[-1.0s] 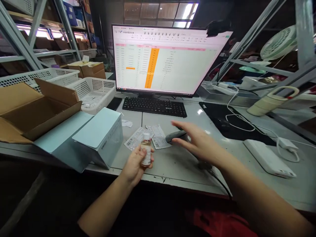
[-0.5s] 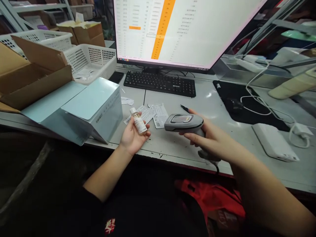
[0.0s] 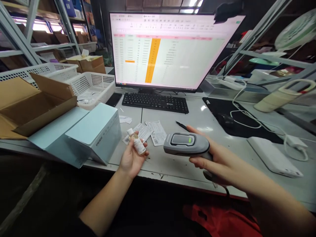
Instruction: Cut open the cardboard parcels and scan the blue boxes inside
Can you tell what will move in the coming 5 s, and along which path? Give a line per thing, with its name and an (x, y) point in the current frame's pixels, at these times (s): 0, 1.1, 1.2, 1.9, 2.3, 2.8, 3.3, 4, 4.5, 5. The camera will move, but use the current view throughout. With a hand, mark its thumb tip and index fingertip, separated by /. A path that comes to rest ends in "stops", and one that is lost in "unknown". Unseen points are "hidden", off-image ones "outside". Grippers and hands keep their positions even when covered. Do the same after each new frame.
black computer mouse: (228, 120) (223, 116) (224, 116) (226, 116) (226, 116) (230, 118) (230, 118) (227, 114) stops
left hand: (133, 138)/(136, 132) (137, 140)/(141, 136) (138, 140)/(141, 137) (139, 140)/(141, 137) (139, 140)/(141, 136) (141, 141)/(142, 137) (141, 141)/(142, 137) (140, 141)/(141, 137) (139, 141)/(141, 137) (137, 140)/(141, 137)

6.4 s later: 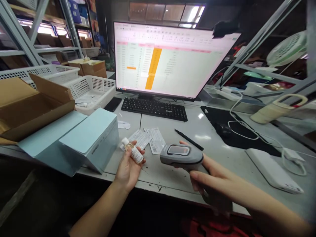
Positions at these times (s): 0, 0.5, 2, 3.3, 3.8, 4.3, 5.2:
small bottle with white cap: (134, 152) (140, 155) (139, 155) (138, 155) (138, 155) (138, 156) (152, 166)
black computer mouse: (224, 129) (221, 117) (226, 125) stops
left hand: (132, 143)/(134, 141) (139, 149)/(142, 145) (138, 148)/(140, 145) (137, 147)/(139, 145) (137, 147)/(139, 145) (140, 149)/(140, 145) (158, 173)/(157, 159)
right hand: (186, 168)/(176, 145) (211, 117)/(211, 115) (222, 125)/(224, 123) (222, 125)/(224, 123) (222, 125)/(224, 123) (221, 125)/(228, 122) (220, 123)/(227, 121)

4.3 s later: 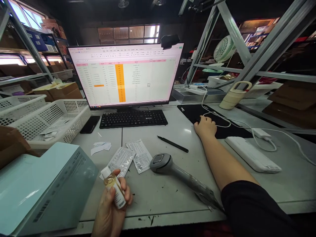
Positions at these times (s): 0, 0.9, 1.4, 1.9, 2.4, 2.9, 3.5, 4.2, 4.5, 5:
small bottle with white cap: (114, 188) (135, 193) (137, 192) (136, 193) (125, 186) (110, 167) (121, 162) (111, 144) (107, 137) (99, 123)
gray barcode scanner: (176, 171) (176, 171) (176, 171) (176, 171) (176, 171) (177, 182) (183, 223) (183, 223) (183, 223) hidden
black computer mouse: (199, 121) (199, 123) (197, 124) (197, 124) (197, 125) stops
silver printed sachet: (120, 161) (120, 161) (120, 161) (120, 161) (120, 161) (120, 161) (123, 157) (118, 169) (104, 155) (85, 116)
silver printed sachet: (140, 156) (140, 156) (140, 156) (140, 156) (140, 156) (140, 156) (146, 157) (119, 162) (109, 160) (85, 113)
left hand: (113, 180)/(118, 171) (143, 202)/(141, 182) (141, 201)/(141, 177) (145, 199)/(140, 178) (135, 193)/(130, 173) (117, 174)/(120, 169) (128, 167)/(121, 161) (113, 154)/(118, 161) (108, 151)/(115, 154) (102, 233)/(102, 214)

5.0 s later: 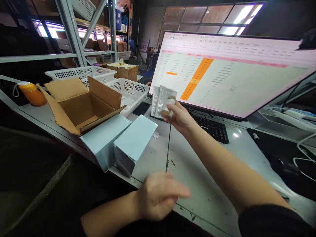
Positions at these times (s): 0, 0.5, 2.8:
silver printed sachet: (166, 101) (128, 91) hidden
open brown cardboard box: (81, 107) (81, 107) (81, 115)
light blue box: (134, 144) (134, 144) (117, 141)
left hand: (174, 202)/(189, 191) (113, 160)/(79, 138) (83, 153)/(38, 134)
right hand: (164, 107)/(164, 102) (124, 97)/(127, 85) (129, 141)/(112, 120)

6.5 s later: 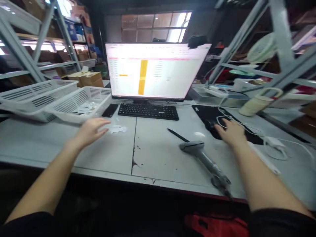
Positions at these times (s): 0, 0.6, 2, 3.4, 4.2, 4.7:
black computer mouse: (213, 126) (209, 118) (204, 118) (210, 117) stops
left hand: (106, 129)/(109, 123) (121, 129)/(121, 130) (131, 138)/(133, 134) stops

